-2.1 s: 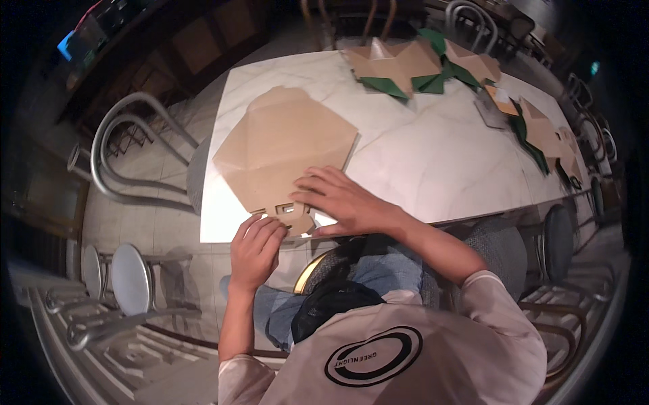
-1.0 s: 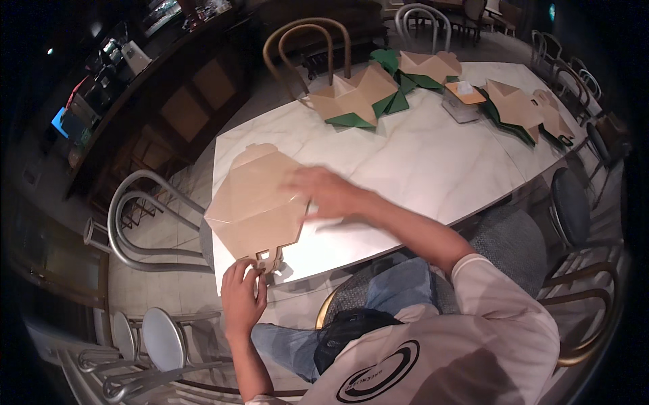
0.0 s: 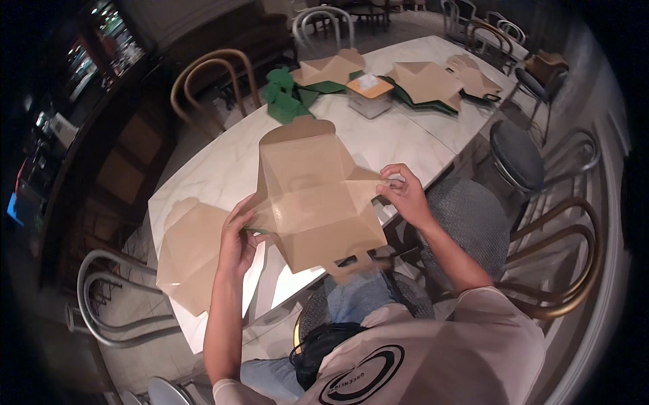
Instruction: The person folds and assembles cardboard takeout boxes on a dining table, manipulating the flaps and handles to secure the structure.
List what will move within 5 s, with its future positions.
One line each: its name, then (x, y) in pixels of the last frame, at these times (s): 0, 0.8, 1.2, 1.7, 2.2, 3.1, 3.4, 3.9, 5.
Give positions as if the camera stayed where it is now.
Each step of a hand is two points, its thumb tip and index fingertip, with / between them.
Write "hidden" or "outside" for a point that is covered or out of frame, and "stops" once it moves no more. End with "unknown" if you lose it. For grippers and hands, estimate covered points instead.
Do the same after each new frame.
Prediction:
creased tan and green box blank: (314, 197) (333, 139) (435, 88) (436, 120) (426, 76) (432, 50) (432, 50) (432, 50) hidden
creased tan and green box blank: (474, 78) (474, 78) (474, 78) (474, 78) (474, 78) (503, 59) (474, 133) (462, 186) (427, 75)
left hand: (246, 212)/(254, 196) (293, 186)/(302, 188) (417, 183)/(399, 152) (395, 174)/(382, 151) unknown
right hand: (381, 189)/(381, 180) (415, 157)/(399, 152) (464, 111)/(454, 104) (466, 148)/(467, 143) (457, 92)/(467, 83) (548, 61)/(542, 50) (530, 76)/(522, 66) (518, 121)/(500, 107) (407, 107)/(406, 95)

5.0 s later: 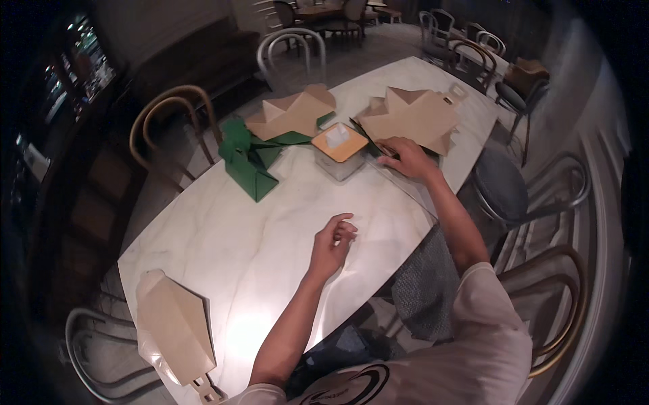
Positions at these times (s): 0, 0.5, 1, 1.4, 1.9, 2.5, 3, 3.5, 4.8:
creased tan and green box blank: (411, 118) (425, 115) (406, 106) (404, 110) (400, 93) (441, 70) (423, 116) (408, 117) (408, 117)
creased tan and green box blank: (291, 114) (291, 114) (291, 114) (291, 114) (291, 114) (291, 114) (291, 114) (291, 114) (394, 222)
left hand: (353, 230)/(353, 215) (361, 231)/(364, 218) (357, 231)/(360, 218) (358, 231)/(362, 219) (359, 232)/(363, 219) (360, 232)/(363, 219) (358, 232)/(362, 220) (360, 232)/(363, 219) (327, 209)/(348, 204)
right hand: (387, 157)/(386, 141) (431, 147)/(434, 128) (429, 135)/(424, 128) (393, 130)/(393, 122) (418, 87)/(411, 80) (484, 40)/(491, 36) (389, 107)/(390, 108) (425, 156)/(426, 143) (461, 219)/(461, 209)

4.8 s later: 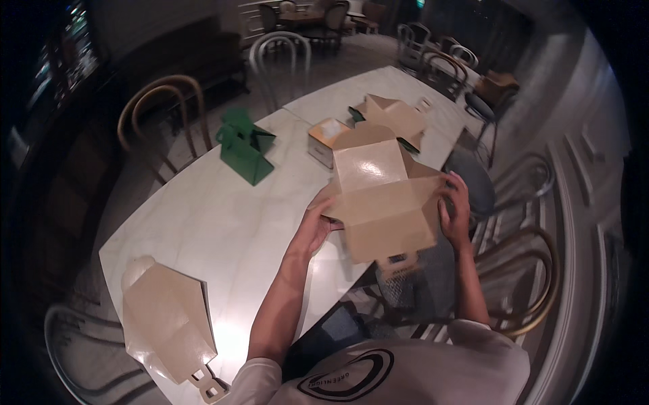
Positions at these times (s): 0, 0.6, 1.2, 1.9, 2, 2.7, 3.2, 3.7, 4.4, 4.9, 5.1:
creased tan and green box blank: (383, 199) (450, 168) (388, 110) hidden hidden hidden hidden hidden hidden hidden hidden
stack of creased tan and green box blanks: (391, 123) (391, 123) (391, 123) (404, 118) (404, 146) (373, 220) (410, 153) stops
closed green triangular takeout box: (246, 162) (246, 162) (246, 162) (246, 162) (246, 162) (246, 162) (249, 152) (243, 196) (228, 246) (230, 253) (230, 253)
green takeout box with tan inside: (249, 134) (249, 134) (249, 134) (249, 134) (249, 134) (249, 134) (249, 134) (265, 159) (287, 202) (315, 244) (315, 242)
left hand: (321, 191)/(338, 189) (412, 261)/(401, 225) (414, 276)/(414, 238) (385, 228)/(384, 210) (311, 184)/(333, 185) (323, 196)/(327, 197) (269, 145)/(236, 125) (241, 212)/(225, 181) (227, 262)/(200, 232) (281, 253)/(295, 229) (288, 245)/(283, 222)
right hand: (439, 198)/(439, 188) (445, 204)/(447, 198) (391, 127)/(405, 111) (423, 162)/(421, 154) (420, 204)/(417, 194) (418, 240)/(412, 236) (429, 183)/(428, 182) (391, 200)/(393, 185) (318, 195)/(315, 169) (345, 227)/(339, 217) (347, 227)/(341, 213)

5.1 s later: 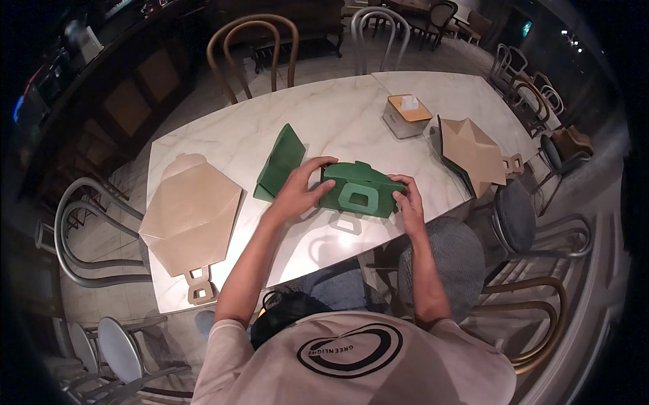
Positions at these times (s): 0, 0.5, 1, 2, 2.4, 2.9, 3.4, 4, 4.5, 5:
closed green triangular takeout box: (280, 164) (280, 164) (280, 164) (280, 164) (280, 164) (284, 157) (269, 119) (310, 102) stops
green takeout box with tan inside: (360, 189) (362, 201) (359, 205) (358, 204) (362, 200) (320, 150) (302, 111) (339, 96) (339, 97) (332, 97)
left hand: (335, 185)/(337, 163) (336, 182)/(343, 185) (350, 201)/(348, 192) (350, 189)/(347, 170) (324, 180)/(316, 157) (314, 182)/(290, 162) (280, 135)/(257, 116) (315, 129)/(299, 107) (312, 139)/(286, 117) (312, 141)/(288, 118)
right hand: (393, 193)/(392, 178) (385, 187)/(384, 184) (380, 187)/(378, 184) (368, 186)/(371, 186) (380, 187)/(386, 185) (330, 145)/(334, 144) (299, 117)/(320, 93) (331, 120)/(360, 89) (335, 115)/(367, 94) (336, 110)/(348, 95)

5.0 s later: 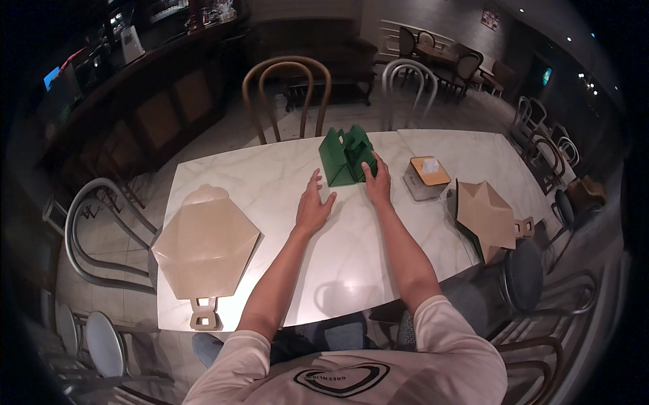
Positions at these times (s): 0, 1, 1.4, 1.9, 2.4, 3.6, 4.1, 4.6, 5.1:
green takeout box with tan inside: (359, 153) (354, 155) (354, 155) (354, 155) (390, 146) (353, 262) (352, 266) (392, 258) (490, 220)
left hand: (334, 194)/(314, 168) (219, 333)/(213, 316) (213, 329)/(209, 321) (209, 326)/(204, 319) (209, 288)/(199, 274) (285, 286)/(298, 281) (326, 252)/(323, 228) (309, 244)/(308, 222) (309, 246)/(313, 227)
right hand: (361, 165)/(374, 152) (368, 272)/(375, 240) (245, 285)/(231, 263) (373, 150)/(386, 135) (417, 147)/(421, 145) (416, 232)/(418, 228) (390, 291)/(399, 270) (432, 286)/(431, 277) (506, 242)/(524, 242)

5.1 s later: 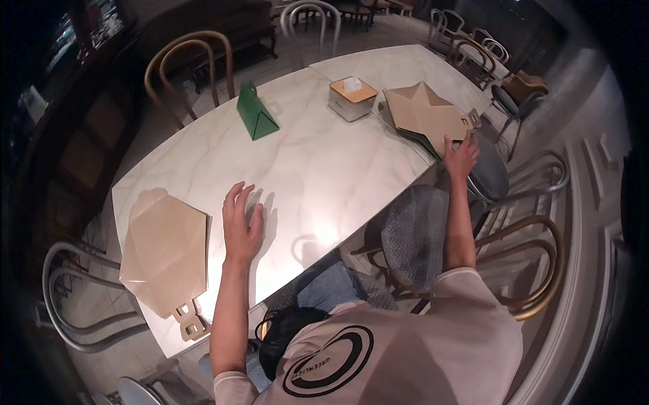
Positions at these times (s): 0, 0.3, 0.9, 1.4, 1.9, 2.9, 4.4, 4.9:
green takeout box with tan inside: (428, 115) (409, 95) stops
flat tan box blank: (164, 253) (164, 253) (168, 257) (172, 258) (168, 251) (217, 233) (255, 248) (243, 239)
stack of flat tan box blanks: (165, 255) (165, 255) (165, 255) (169, 264) (163, 259) (138, 219) stops
left hand: (256, 206)/(251, 186) (251, 209)/(245, 189) (213, 332)/(191, 317) (228, 328)/(221, 323) (193, 334)/(188, 330) (223, 299)/(205, 278) (229, 315)/(224, 297) (237, 310)/(236, 301)
right hand: (452, 136)/(471, 131) (417, 142)/(418, 129) (408, 131)/(413, 111) (253, 285)/(223, 273) (217, 290)/(194, 272) (280, 246)/(275, 240) (293, 321)/(270, 288) (305, 267)/(289, 266)

